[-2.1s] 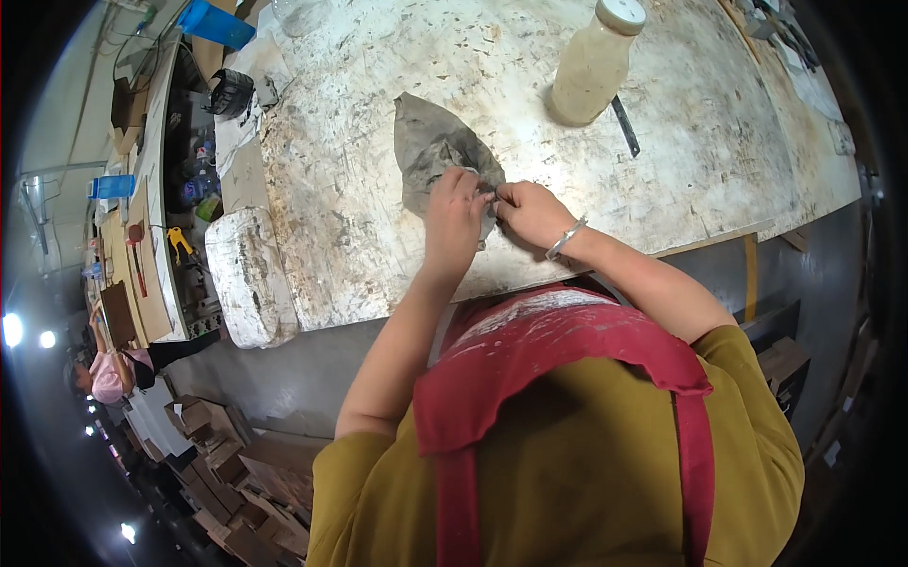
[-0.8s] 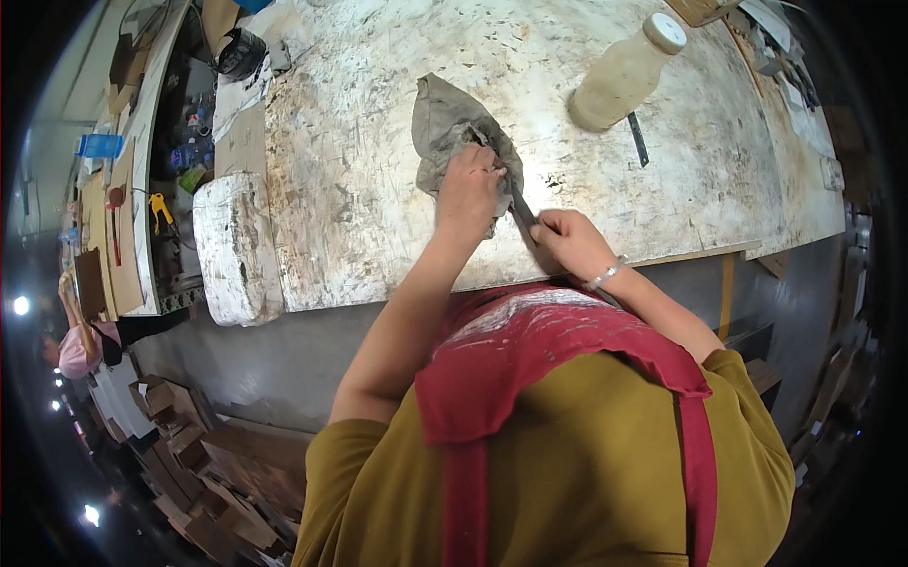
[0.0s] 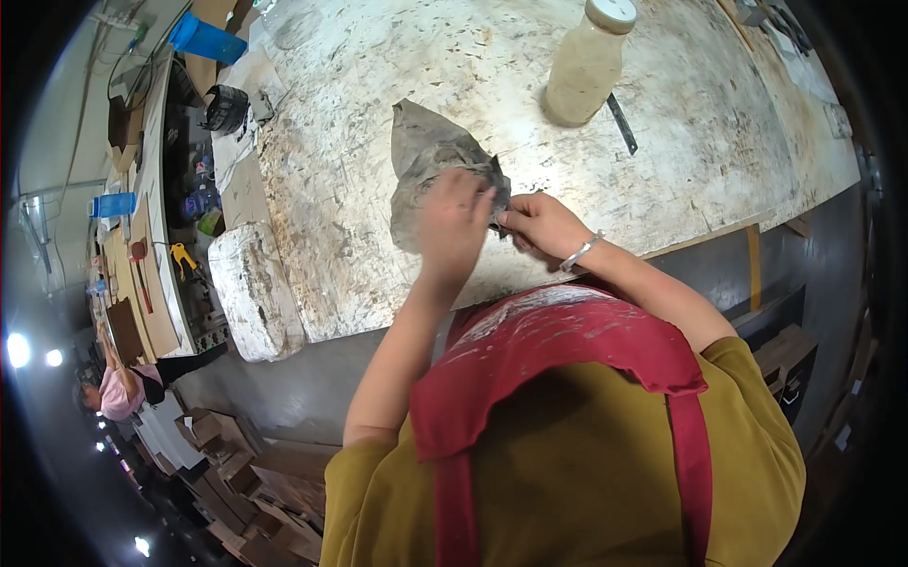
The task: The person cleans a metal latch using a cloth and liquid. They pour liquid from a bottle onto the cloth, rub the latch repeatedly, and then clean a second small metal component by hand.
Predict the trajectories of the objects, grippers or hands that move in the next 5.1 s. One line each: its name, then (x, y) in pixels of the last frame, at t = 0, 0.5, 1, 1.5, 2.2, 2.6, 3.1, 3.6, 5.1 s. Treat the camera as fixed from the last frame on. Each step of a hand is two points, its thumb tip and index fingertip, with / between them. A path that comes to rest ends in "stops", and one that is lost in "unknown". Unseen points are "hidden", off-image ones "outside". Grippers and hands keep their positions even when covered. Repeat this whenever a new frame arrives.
wide grey metal blade: (499, 210) (494, 202) (480, 201) (492, 215) (494, 209) (510, 199) (516, 204) (515, 189) hidden
left hand: (483, 192)/(478, 189) (461, 185)/(457, 186) (460, 207)/(451, 199) (477, 193)/(472, 191) (479, 192)/(476, 186) (470, 196)/(465, 192) (469, 192)/(464, 186) (468, 221)/(456, 218) (442, 191)/(447, 197)
right hand: (501, 219)/(512, 237) (500, 221)/(504, 236) (493, 217)/(504, 234) (502, 223)/(513, 227) (502, 217)/(515, 224) (528, 218)/(535, 237) (537, 227)/(548, 250) (531, 216)/(540, 239) (454, 210)/(459, 207)

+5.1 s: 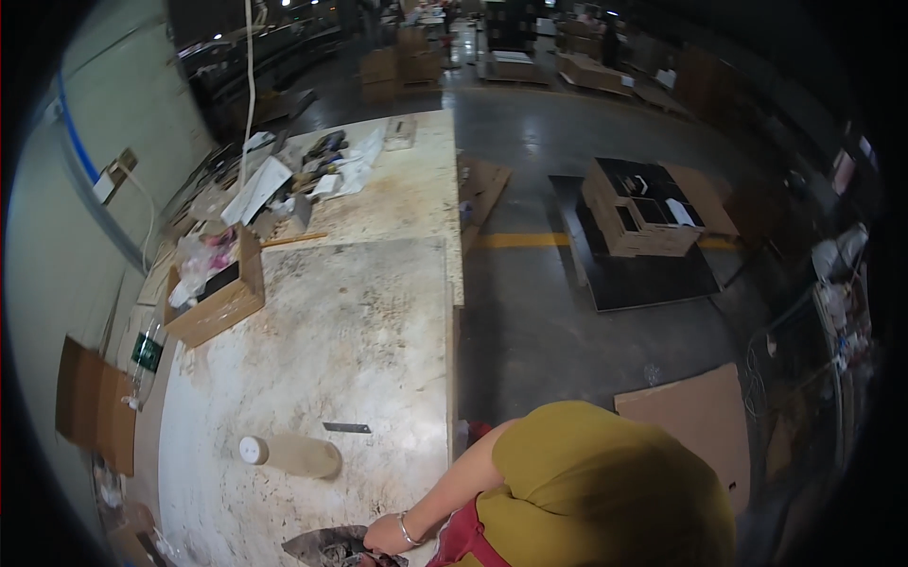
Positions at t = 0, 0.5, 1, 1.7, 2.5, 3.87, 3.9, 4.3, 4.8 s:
wide grey metal blade: hidden hidden (385, 540) hidden hidden (351, 526) (353, 531) (381, 543) (394, 520)
left hand: (364, 553)/(372, 549) (387, 554)/(379, 550) (385, 556)/(373, 551) (386, 547)/(370, 546) (365, 551)/(369, 547) (363, 565)/outside (375, 562)/outside (374, 551)/(368, 549) (365, 549)/(363, 551)
right hand: (381, 552)/(382, 546) (388, 546)/(393, 540) (403, 539)/(407, 531) (371, 542)/(372, 537) (384, 548)/(383, 543) (373, 525)/(385, 529) (372, 527)/(384, 532) (381, 541)/(396, 541) (413, 516)/(429, 514)

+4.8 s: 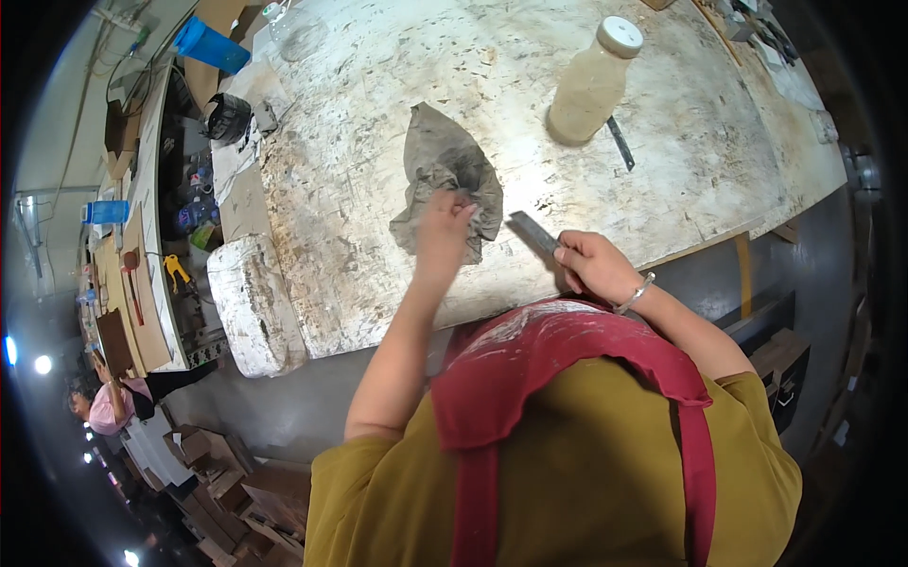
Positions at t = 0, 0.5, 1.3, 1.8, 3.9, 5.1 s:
wide grey metal blade: (536, 234) (502, 233) (506, 221) (499, 212) (509, 225) hidden
left hand: (469, 209)/(463, 207) (479, 207)/(476, 202) (478, 207)/(487, 204) (419, 160)/(418, 161) (484, 209)/(491, 206) (465, 235)/(468, 236)
right hand: (554, 255)/(561, 273) (515, 245)/(522, 250) (528, 244)/(539, 263) (520, 236)/(529, 255) (527, 246)/(539, 262) (608, 145)/(606, 142)

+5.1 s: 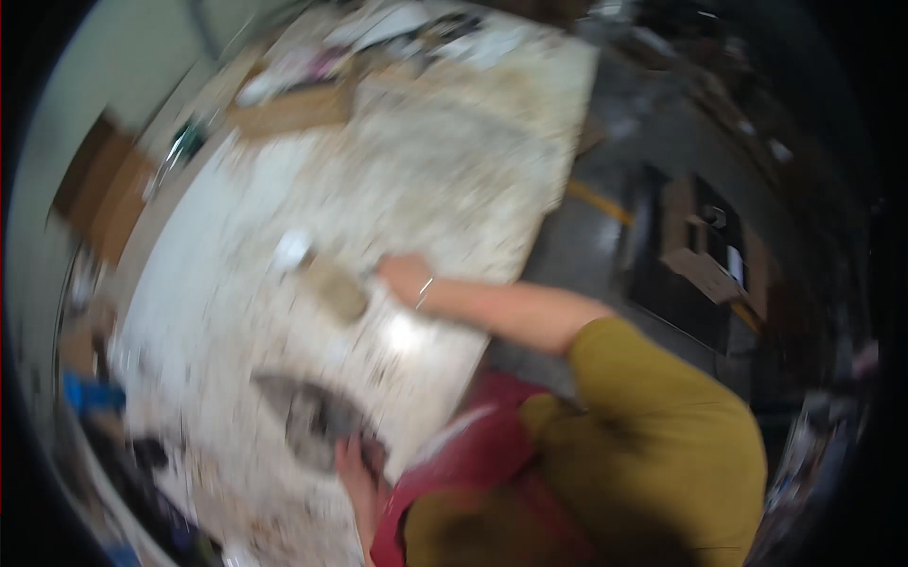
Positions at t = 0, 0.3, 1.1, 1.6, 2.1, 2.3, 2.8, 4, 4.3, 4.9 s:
wide grey metal blade: hidden hidden (362, 424) (361, 427) (365, 428) (367, 425) (368, 430) (367, 431) (352, 423) (332, 418)
narrow dark metal blade: (372, 278) (369, 275) (346, 417) (342, 418) (343, 422) (346, 419) (353, 420) (356, 414) (352, 424) (359, 424)
left hand: (357, 436)/(360, 435) (373, 446)/(379, 439) (377, 436)/(383, 439) (378, 444)/(384, 445) (379, 446)/(387, 446) (380, 447)/(388, 443) (371, 455)/(382, 455) (369, 456)/(381, 459) (372, 440)/(377, 435) (384, 429)/(388, 421)
right hand: (390, 277)/(388, 275) (401, 268)/(399, 263) (386, 400)/(381, 394) (383, 399)/(379, 393) (387, 400)/(384, 394) (388, 398)/(384, 389) (386, 405)/(386, 397) (389, 395)/(389, 388) (376, 408)/(382, 412) (373, 421)/(383, 409)

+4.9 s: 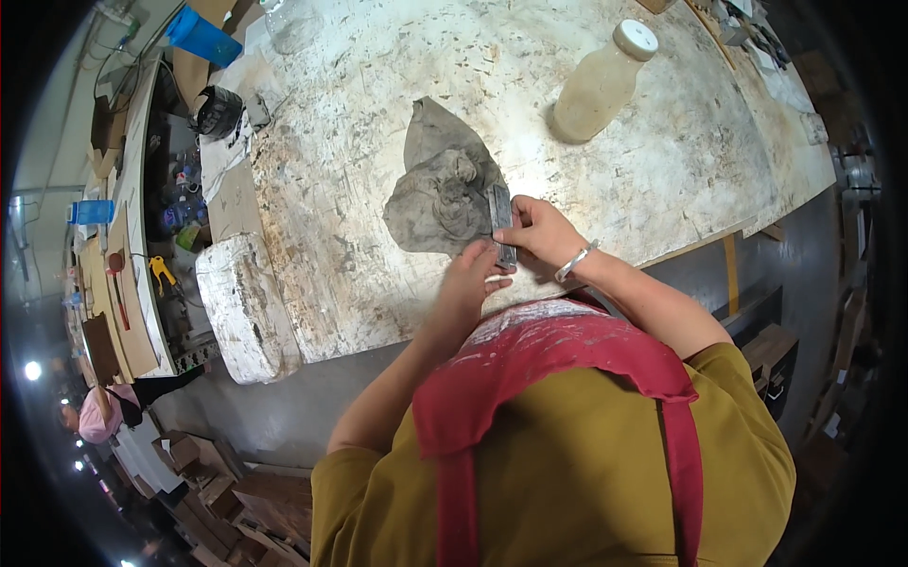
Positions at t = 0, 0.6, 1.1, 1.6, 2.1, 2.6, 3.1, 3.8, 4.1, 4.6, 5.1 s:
plastic bottle with white cap: (600, 86) (597, 85) (546, 189) (531, 194) (552, 184) (535, 212) (531, 212) (596, 76) stops
wide grey metal blade: (466, 199) (451, 179) (464, 191) (464, 188) (457, 202) (450, 216) (463, 207) (464, 214) (478, 203) (488, 180) (495, 202)
narrow dark metal blade: (502, 223) (467, 178) (474, 189) (474, 182) (468, 198) (461, 214) (475, 202) (478, 210) (495, 197) (509, 178) (512, 194)
left hand: (499, 250)/(503, 247) (462, 208)/(468, 201) (466, 217)/(473, 211) (459, 212)/(474, 204) (422, 225)/(425, 224) (446, 231)/(444, 225) (455, 228)/(462, 236) (456, 235)/(466, 242) (483, 236)/(490, 238) (480, 223)/(475, 215) (443, 200)/(431, 184)
right hand: (498, 234)/(515, 233) (575, 116)/(615, 69) (583, 216)/(558, 150) (579, 205)/(536, 160) (575, 212)/(545, 159) (579, 229)/(548, 172) (577, 226)/(539, 177) (577, 102)/(609, 58) (556, 207)/(558, 211) (508, 210)/(500, 232) (519, 220)/(516, 237)

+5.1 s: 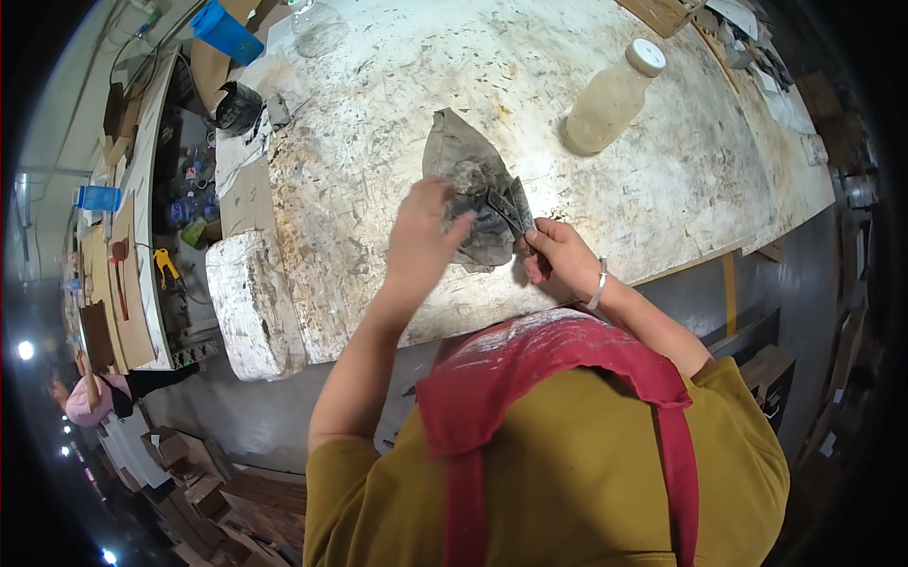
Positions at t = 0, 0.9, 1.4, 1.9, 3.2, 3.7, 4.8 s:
wide grey metal blade: (505, 214) (519, 240) (528, 221) (537, 202) hidden (522, 227) (502, 234)
narrow dark metal blade: (522, 207) (526, 233) (536, 214) (546, 196) hidden (532, 213) (541, 207)
left hand: (455, 209)/(444, 194) (474, 213)/(472, 206) (479, 230)/(480, 218) (470, 228)/(457, 210) (494, 220)/(498, 230) (482, 212)/(472, 201) (457, 200)/(455, 197)
right hand: (528, 232)/(525, 248) (537, 250)/(541, 271) (493, 243)/(495, 257) (556, 231)/(553, 251) (539, 232)/(542, 224) (548, 221)/(555, 236) (560, 231)/(558, 245)

